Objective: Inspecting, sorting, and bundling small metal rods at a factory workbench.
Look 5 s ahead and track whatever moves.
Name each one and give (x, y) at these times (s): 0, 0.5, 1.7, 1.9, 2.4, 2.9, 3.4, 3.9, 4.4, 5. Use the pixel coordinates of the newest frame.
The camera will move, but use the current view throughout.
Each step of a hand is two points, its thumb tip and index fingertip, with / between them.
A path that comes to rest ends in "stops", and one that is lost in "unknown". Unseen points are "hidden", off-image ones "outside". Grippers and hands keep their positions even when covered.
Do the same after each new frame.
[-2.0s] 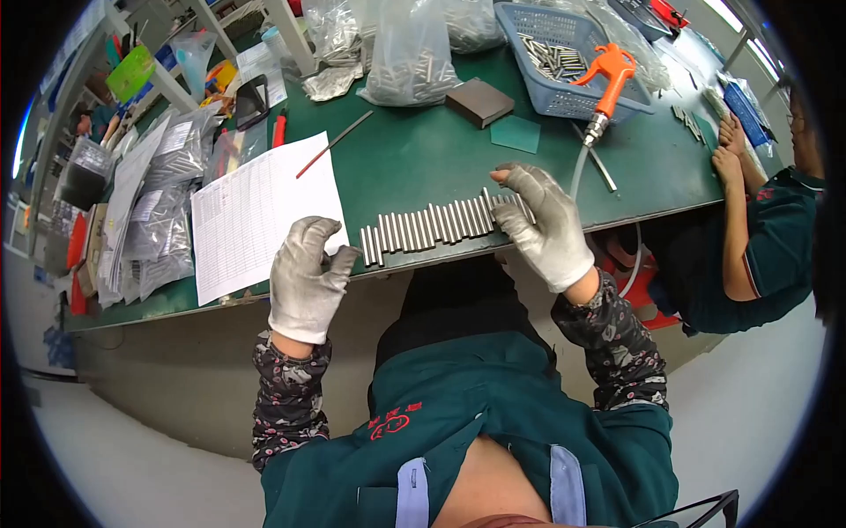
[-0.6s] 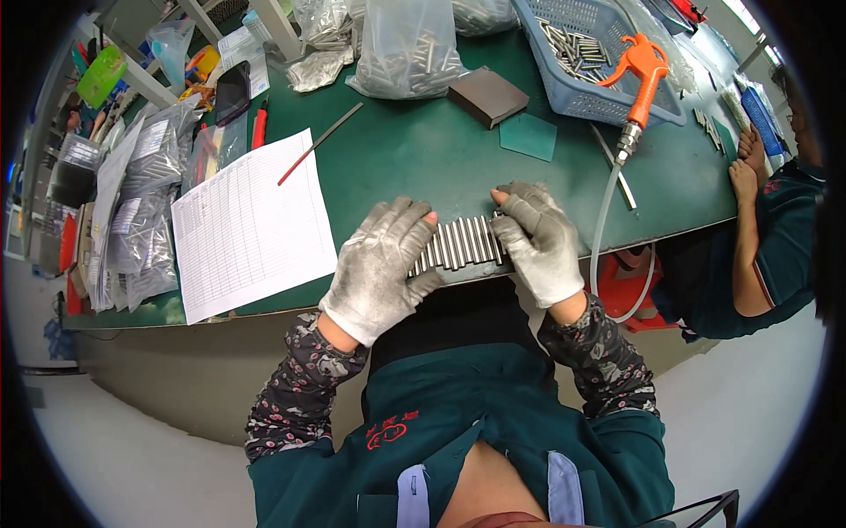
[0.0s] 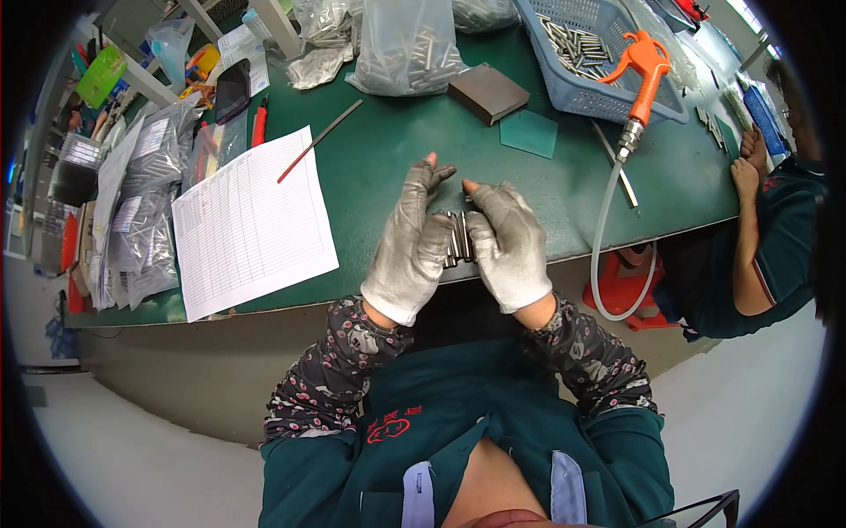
bundle of small metal rods: (456, 238) (427, 238) (411, 253) (415, 253) (421, 279) (436, 293) (426, 289) (418, 296) (408, 306) (403, 310)
left hand: (445, 226)/(424, 154) (300, 197)/(372, 144) (307, 238)/(326, 178) (346, 294)/(369, 277) (369, 266)/(438, 243) (413, 272)/(450, 258) (451, 290)/(456, 263) (441, 299)/(447, 267) (427, 314)/(442, 267) (430, 320)/(436, 266)
right hand: (471, 218)/(469, 188) (415, 251)/(420, 215) (407, 289)/(397, 239) (414, 283)/(401, 240) (426, 308)/(407, 272) (431, 352)/(409, 257) (430, 321)/(403, 238) (422, 357)/(398, 243) (399, 380)/(388, 243) (402, 386)/(380, 248)

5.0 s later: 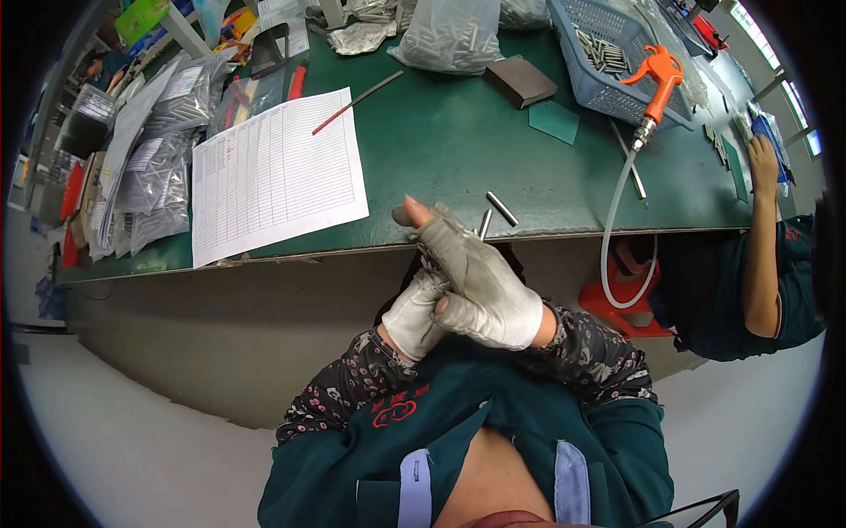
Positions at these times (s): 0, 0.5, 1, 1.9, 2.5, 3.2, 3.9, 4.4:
bundle of small metal rods: (431, 263) (449, 261) (450, 256) (448, 203) (458, 146) (451, 147) (460, 154) (443, 153)
left hand: (455, 277)/(460, 231) (457, 269)/(469, 251) (458, 266)/(470, 248) (471, 220)/(475, 204) (463, 159)/(458, 115) (471, 176)/(460, 124) (474, 210)/(465, 134) (459, 201)/(446, 124)
right hand: (437, 326)/(417, 198) (489, 208)/(486, 165) (475, 217)/(487, 215) (455, 184)/(457, 184) (475, 156)/(478, 132) (459, 161)/(459, 141) (442, 174)/(473, 136) (434, 169)/(449, 133)

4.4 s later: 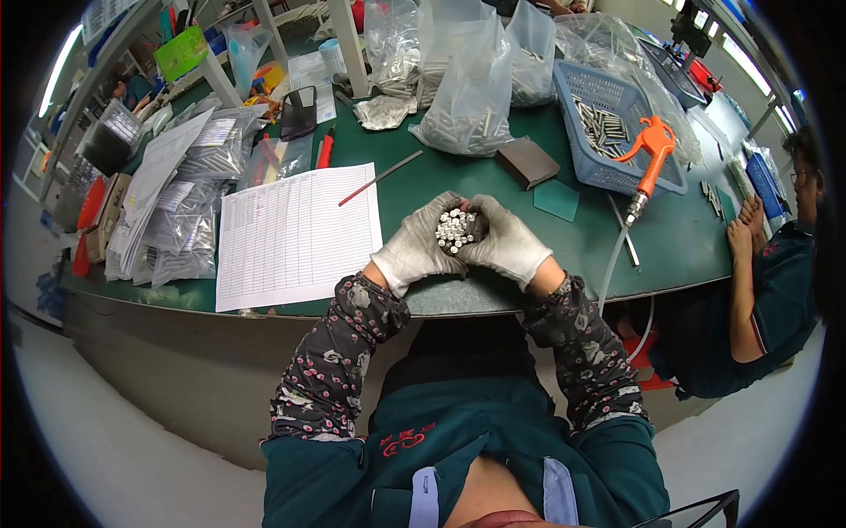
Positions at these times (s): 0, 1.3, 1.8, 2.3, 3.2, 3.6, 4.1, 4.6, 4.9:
bundle of small metal rods: (456, 230) (458, 235) (456, 230) (449, 228) (477, 222) (492, 220) (473, 228) (485, 227) (525, 214)
dark brown sanding block: (526, 162) (526, 162) (526, 162) (526, 162) (526, 162) (526, 162) (530, 174) (451, 203) (471, 232)
left hand: (469, 275)/(459, 202) (475, 268)/(450, 171) (470, 254)/(456, 172) (472, 275)/(456, 193) (461, 282)/(440, 196) (463, 193)/(483, 157) (510, 170)/(547, 155) (443, 234)/(438, 169) (468, 258)/(465, 177)
right hand: (448, 246)/(462, 211) (460, 260)/(462, 218) (426, 255)/(471, 218) (421, 254)/(446, 208) (469, 206)/(476, 202) (481, 226)/(487, 219) (466, 238)/(474, 226) (482, 220)/(489, 218) (524, 181)/(529, 182)

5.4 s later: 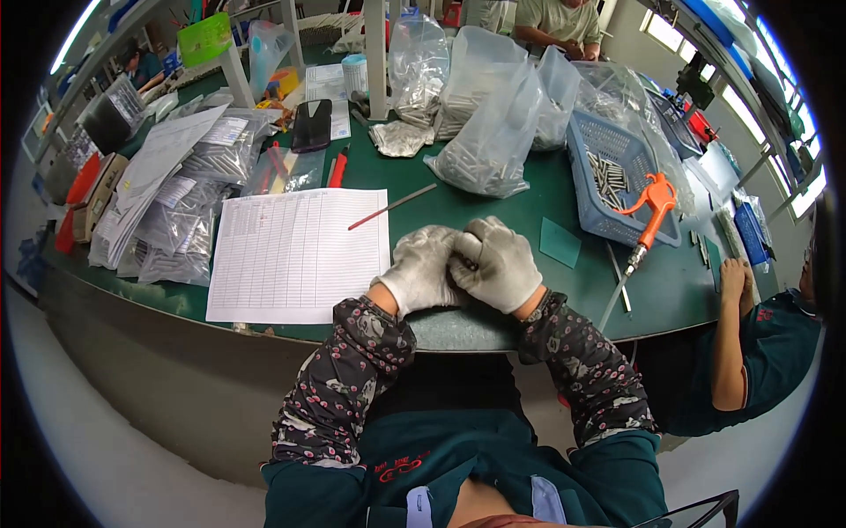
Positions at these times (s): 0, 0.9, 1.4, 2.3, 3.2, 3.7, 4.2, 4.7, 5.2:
dark brown sanding block: (478, 274) (476, 282) (477, 281) (465, 306) (478, 285) stops
right hand: (456, 264)/(460, 250) (460, 248)/(470, 236) (468, 250)/(470, 240) (454, 278)/(462, 266) (473, 247)/(477, 241) (476, 241)/(479, 233) (466, 256)/(475, 246) (475, 248)/(479, 240) (465, 257)/(470, 249)

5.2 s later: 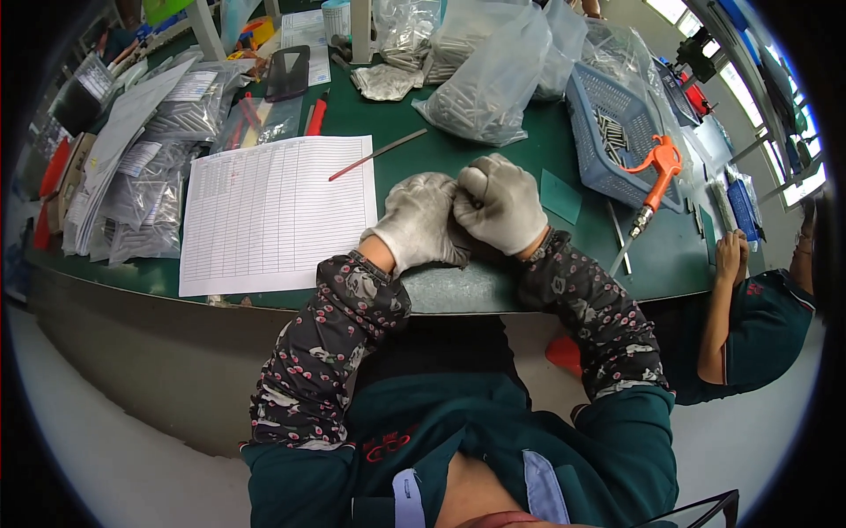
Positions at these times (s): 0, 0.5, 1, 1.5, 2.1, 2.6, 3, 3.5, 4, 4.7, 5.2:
bundle of small metal rods: hidden (529, 199) (543, 200) (541, 199) (546, 200) (549, 201) (536, 197) (531, 197) (536, 197) stops
dark brown sanding block: (473, 244) (484, 229) (484, 217) (472, 198) (547, 206) (547, 206) (547, 206) (547, 206) (547, 206) (547, 206) (529, 204)
single small metal rod: hidden hidden hidden hidden hidden hidden hidden hidden (511, 194) (349, 166) (365, 182)
left hand: (461, 259)/(458, 192) (456, 257)/(459, 192) (449, 249)/(446, 181) (441, 230)/(425, 163) (579, 221)/(583, 188) (538, 144)/(529, 137) (526, 208)/(534, 191) (524, 205)/(529, 189) (490, 191)/(490, 177) (371, 193)/(358, 193) (446, 223)/(439, 160)
right hand: (459, 211)/(465, 201) (543, 162)/(536, 167) (555, 175)/(547, 179) (550, 176)/(540, 176) (548, 181)/(538, 173) (561, 175)/(555, 179) (548, 181)/(541, 173) stops

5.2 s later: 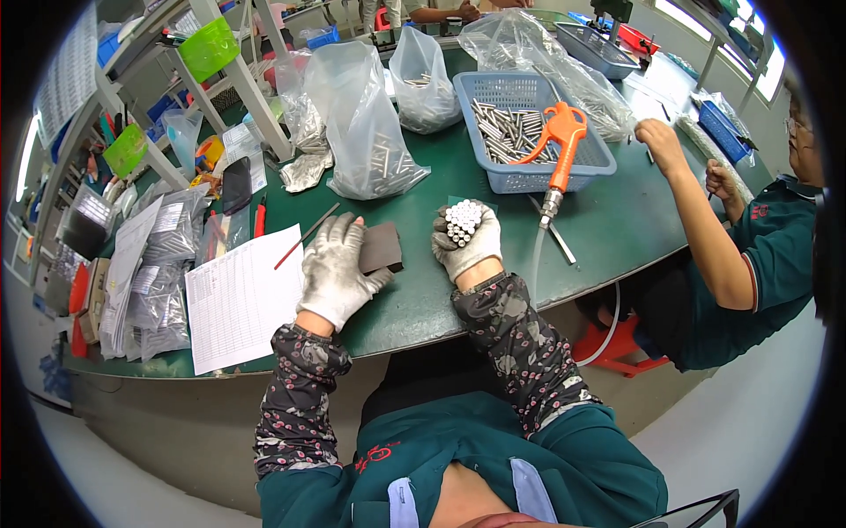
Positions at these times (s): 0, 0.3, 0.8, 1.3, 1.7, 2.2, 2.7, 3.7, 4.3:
bundle of small metal rods: (463, 222) (460, 223) (406, 226) (439, 223) (407, 260) (369, 262) (374, 276) (383, 272) (356, 262)
dark brown sanding block: (378, 248) (389, 257) (403, 266) (404, 265) (402, 269) (400, 274) (398, 279) (420, 264) (430, 240)
single small metal rod: (305, 261) (312, 267) (327, 278) (327, 278) (327, 278) (327, 278) (327, 278) (327, 278) hidden
left hand: (382, 274)/(358, 224) (398, 288)/(379, 227) (421, 296)/(399, 238) (426, 295)/(398, 226) (426, 314)/(434, 242) (413, 301)/(399, 236) (405, 309)/(385, 241) (407, 305)/(392, 248) (390, 286)/(370, 241)
right hand: (472, 202)/(459, 202) (470, 195)/(458, 199) (403, 219)/(407, 214) (426, 194)/(427, 197) (384, 259)/(386, 250) (342, 279)/(364, 241) (398, 257)/(385, 247) (413, 277)/(402, 234) (438, 241)/(438, 208)

